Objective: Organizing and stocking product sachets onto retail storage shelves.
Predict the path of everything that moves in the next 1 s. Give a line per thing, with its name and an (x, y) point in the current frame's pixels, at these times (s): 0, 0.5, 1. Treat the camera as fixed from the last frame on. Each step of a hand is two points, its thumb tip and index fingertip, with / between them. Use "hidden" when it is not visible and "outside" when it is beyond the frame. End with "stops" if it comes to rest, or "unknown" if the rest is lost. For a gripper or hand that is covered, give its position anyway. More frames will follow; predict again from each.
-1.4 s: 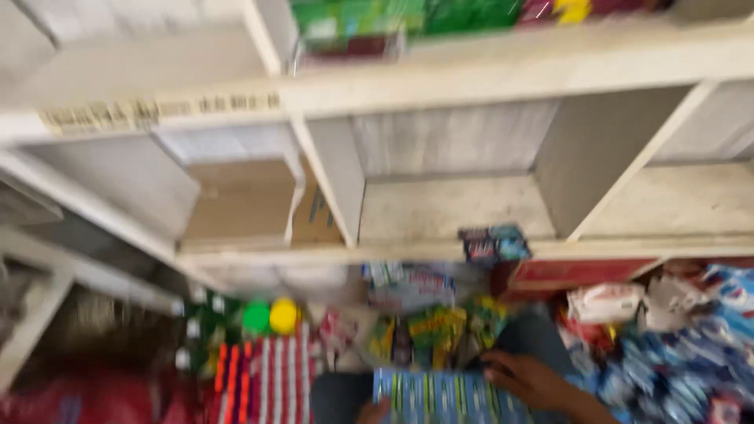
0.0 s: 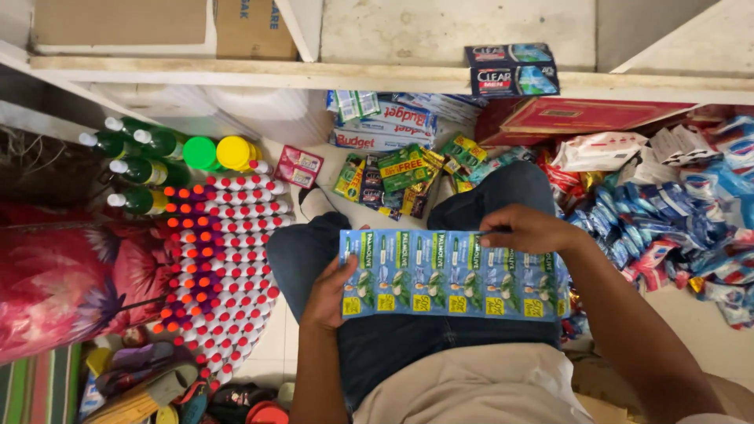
strip of blue-green Palmolive sachets: (452, 274) (458, 278) (466, 292)
left hand: (353, 258)/(363, 247) (357, 260)/(365, 249) (392, 270)/(400, 265)
right hand: (484, 243)/(494, 249) (494, 251)/(494, 255) (488, 277)/(488, 274)

